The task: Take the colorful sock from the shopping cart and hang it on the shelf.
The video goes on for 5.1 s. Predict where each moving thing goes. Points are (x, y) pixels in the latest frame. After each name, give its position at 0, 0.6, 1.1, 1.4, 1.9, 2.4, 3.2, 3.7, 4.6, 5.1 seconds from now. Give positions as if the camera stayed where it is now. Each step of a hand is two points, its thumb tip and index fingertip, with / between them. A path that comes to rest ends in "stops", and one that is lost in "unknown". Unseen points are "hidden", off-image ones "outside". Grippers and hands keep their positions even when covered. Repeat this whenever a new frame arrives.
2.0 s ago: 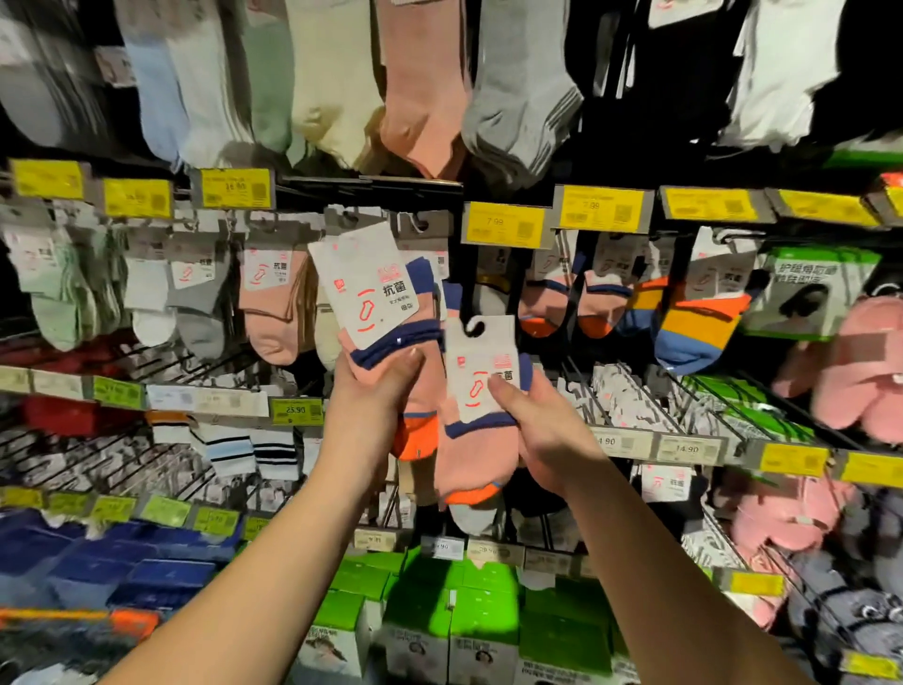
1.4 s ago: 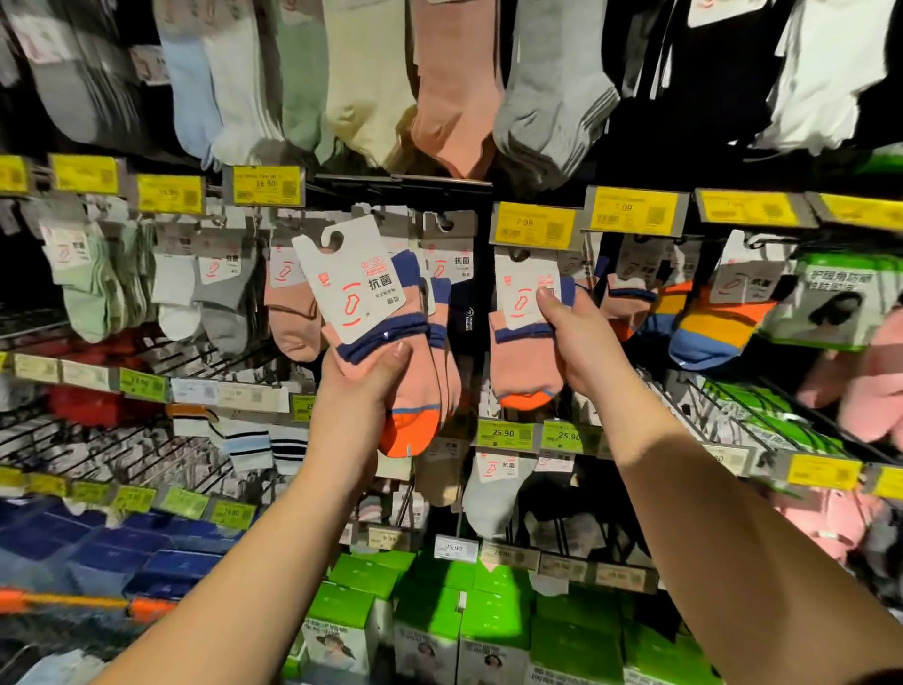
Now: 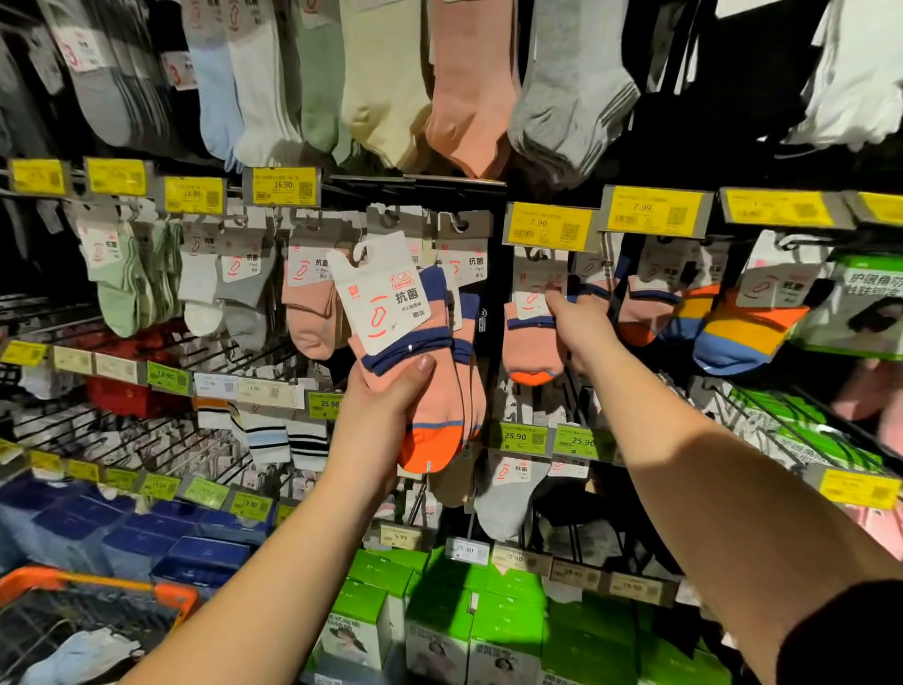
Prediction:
pink socks with navy cuff and orange toe: (533, 328) (532, 311) (531, 314) (533, 331) (606, 368) (644, 318) (616, 317) (625, 309) (625, 309) hidden
bunch of pink socks with orange toes: (412, 353) (437, 369) (451, 361) (440, 358) (443, 358) (451, 354) (463, 354) (484, 370) (469, 412) (483, 390)
pink socks with navy cuff and orange toe: hidden hidden hidden hidden hidden hidden hidden hidden (515, 416) (615, 348)
left hand: (431, 363)/(402, 335) (454, 383)/(433, 352) (467, 372)/(444, 343) (454, 370)/(435, 342) (454, 373)/(441, 341) (466, 369)/(446, 337) (475, 367)/(457, 337) (508, 385)/(481, 354) (480, 376)/(461, 371) (472, 354)/(461, 344)
right hand: (548, 287)/(558, 301) (535, 363)/(529, 364) (539, 297)/(541, 312) (550, 304)/(544, 300) (629, 335)/(620, 323) (675, 266)/(663, 261) (643, 275)/(642, 290) (589, 322)/(572, 332) (522, 374)/(512, 368) (633, 309)/(625, 296)

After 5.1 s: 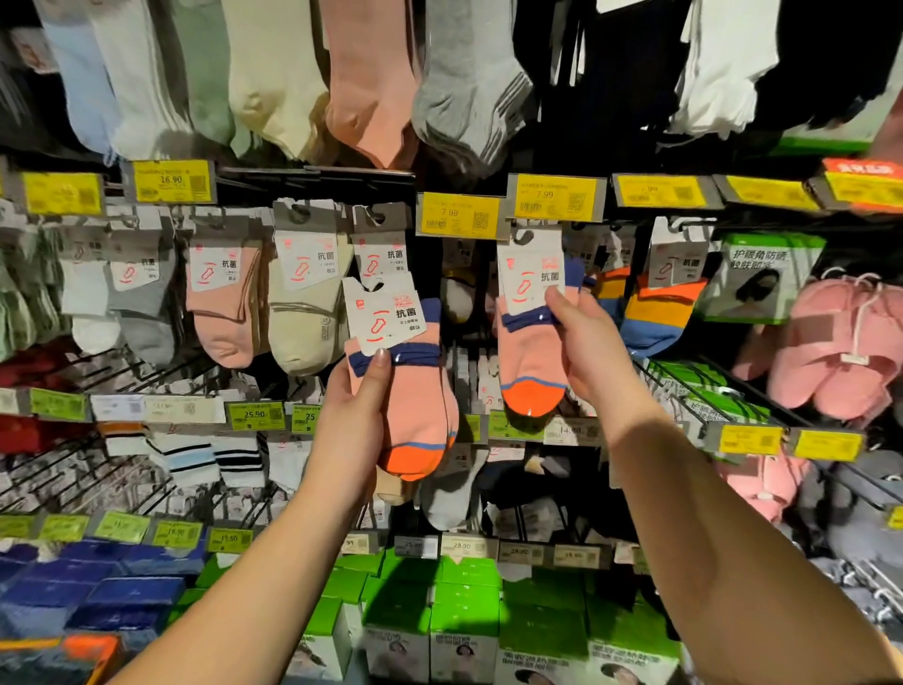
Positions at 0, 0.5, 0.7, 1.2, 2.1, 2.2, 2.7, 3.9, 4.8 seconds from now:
bunch of pink socks with orange toes: (405, 384) (406, 376) (408, 378) (421, 380) (426, 384) (440, 396) (426, 366) (432, 364) (456, 374)
pink socks with navy cuff and orange toe: (533, 332) (550, 305) (547, 309) (535, 302) (533, 293) (533, 293) hidden hidden hidden
pink socks with navy cuff and orange toe: hidden hidden hidden hidden (459, 384) (469, 373) (523, 351) (530, 296) (534, 288)
left hand: (388, 349)/(381, 339) (382, 346)/(383, 333) (385, 343)/(384, 334) (394, 344)/(398, 335) (445, 366)/(430, 352) (453, 366)/(426, 349) (403, 340)/(400, 339) (403, 333)/(407, 332) (441, 344)/(427, 345)
right hand: (546, 293)/(539, 281) (565, 266)/(554, 260) (560, 272)/(553, 269) (549, 261)/(556, 277) (472, 361)/(469, 353) (473, 362)/(471, 344) (536, 324)/(534, 305) (545, 263)/(547, 276) (487, 342)/(478, 359)

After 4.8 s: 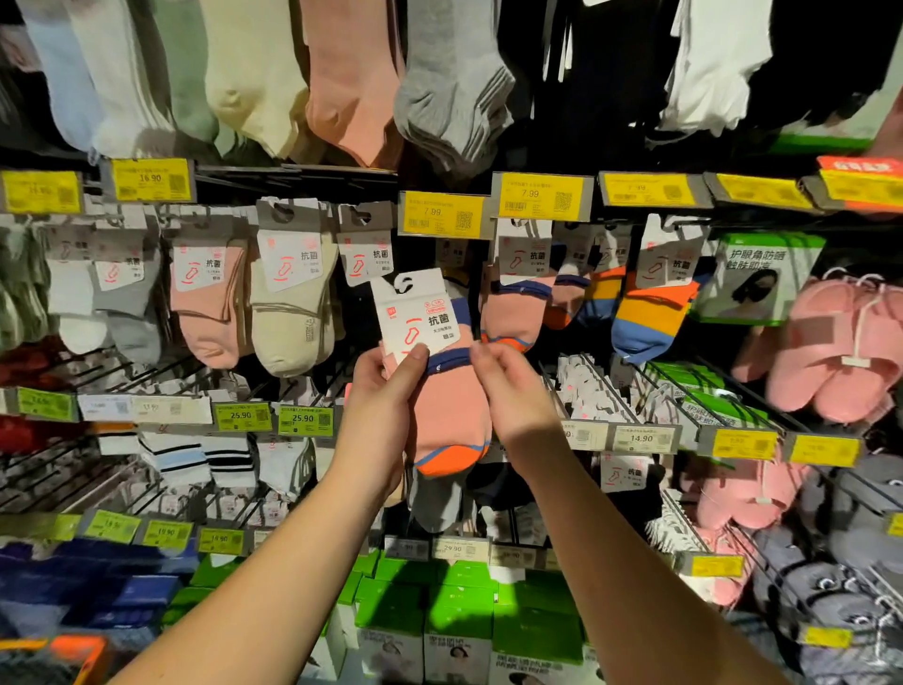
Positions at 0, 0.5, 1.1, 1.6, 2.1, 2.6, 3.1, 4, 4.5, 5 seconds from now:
bunch of pink socks with orange toes: (437, 377) (434, 384) (445, 360) (447, 359) (447, 359) (468, 375) (514, 342) (525, 309) (511, 301) (511, 301)
pink socks with navy cuff and orange toe: hidden (455, 380) (538, 323) (529, 307) (519, 297) (526, 286) hidden hidden hidden hidden
left hand: (422, 346)/(410, 347) (445, 361)/(424, 346) (418, 333)/(423, 322) (421, 328)/(424, 317) (419, 333)/(428, 322) (441, 352)/(450, 338) (484, 327)/(493, 330) (499, 333)/(502, 318) (475, 348)/(471, 337) (630, 638)/(643, 648)
right hand: (469, 344)/(460, 361) (467, 350)/(464, 355) (556, 290)/(552, 287) (541, 268)/(541, 273) (537, 267)/(543, 290) (528, 330)/(507, 349) (534, 297)/(525, 297) (541, 256)/(554, 287) (560, 303)/(568, 314) outside

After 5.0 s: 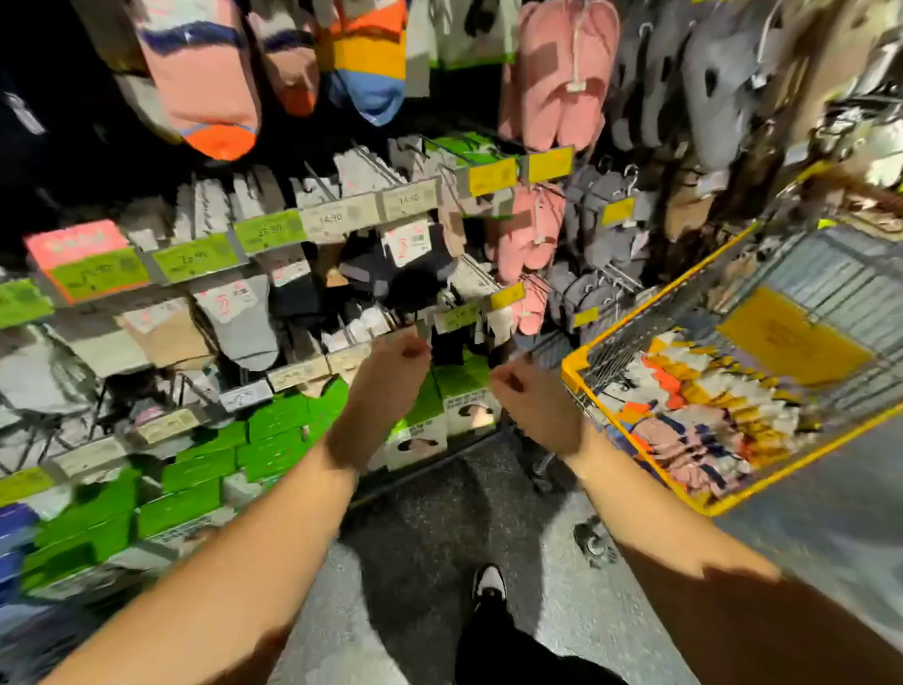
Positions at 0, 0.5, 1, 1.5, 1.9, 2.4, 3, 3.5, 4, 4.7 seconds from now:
bunch of white, yellow and purple socks: (741, 395) (741, 395) (741, 395) (741, 395) (750, 394) (748, 398) (743, 392) (745, 399) (747, 362) (681, 283)
left hand: (424, 353)/(432, 353) (613, 397)/(608, 400) (664, 376)/(662, 385) (686, 366)/(681, 370) (738, 378)/(721, 365) (722, 366)/(725, 380) (724, 358)/(728, 375) (741, 371)/(743, 382) (745, 330)/(744, 335) (654, 258)/(668, 262)
right hand: (494, 380)/(491, 385) (670, 464)/(668, 468) (687, 419)/(685, 428) (740, 399)/(758, 414) (773, 390)/(802, 412) (757, 380)/(776, 403) (766, 352)/(792, 389) (766, 371)/(773, 380) (780, 327)/(789, 338) (707, 218)/(692, 227)

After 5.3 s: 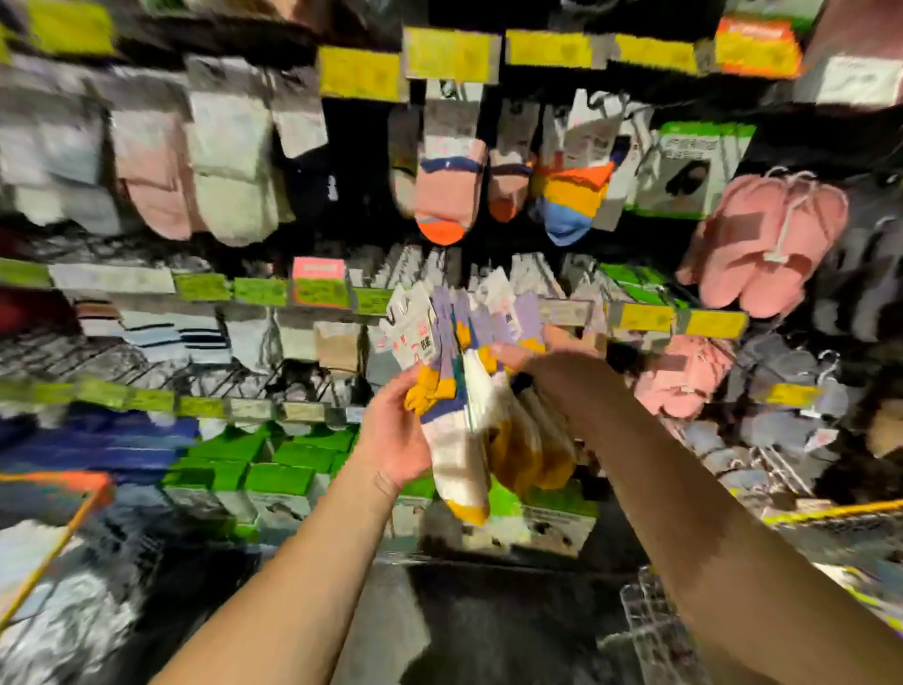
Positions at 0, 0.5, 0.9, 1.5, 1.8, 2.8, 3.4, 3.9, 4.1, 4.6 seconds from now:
bunch of white, yellow and purple socks: (477, 403) (287, 336) (250, 276) (241, 239) (245, 244) (242, 254) (271, 274) (265, 282) (251, 282) (246, 267)
white socks with purple cuff and yellow toe: hidden (323, 286) (364, 218) (369, 209) (361, 191) (369, 183) (307, 144) (307, 144) (307, 144) hidden
white socks with purple cuff and yellow toe: hidden hidden hidden hidden hidden hidden hidden (298, 242) (306, 242) (356, 199)
right hand: (489, 338)/(502, 333) (338, 251)/(350, 246) (384, 192)/(382, 187) (386, 188)/(390, 184) (373, 162)/(383, 160) (376, 167)/(400, 203) (262, 194)/(293, 218) (282, 222)/(307, 242) (321, 213)/(322, 223) (385, 167)/(377, 158)

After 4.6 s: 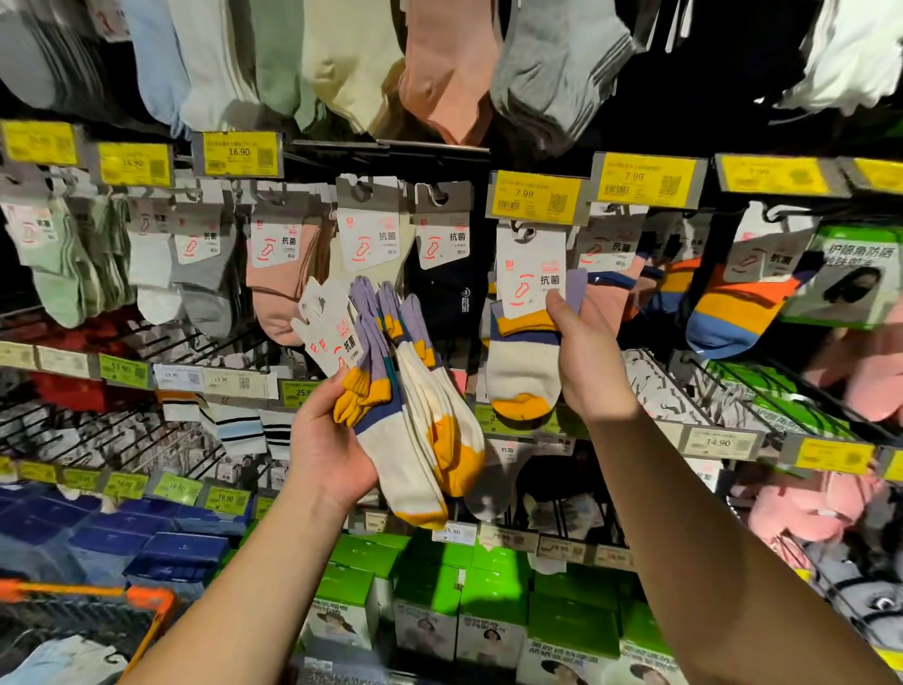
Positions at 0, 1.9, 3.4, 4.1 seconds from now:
bunch of white, yellow and purple socks: (398, 407) (408, 430) (415, 403) (419, 416)
white socks with purple cuff and yellow toe: (528, 332) (513, 304) hidden hidden
white socks with purple cuff and yellow toe: hidden (468, 402) (508, 306) (512, 291)
left hand: (368, 374)/(400, 364) (403, 387)/(423, 373) (383, 384)/(397, 345) (414, 398)/(425, 373)
right hand: (550, 291)/(540, 280) (446, 391)/(456, 394) (529, 272)/(532, 288) (478, 330)/(469, 346)

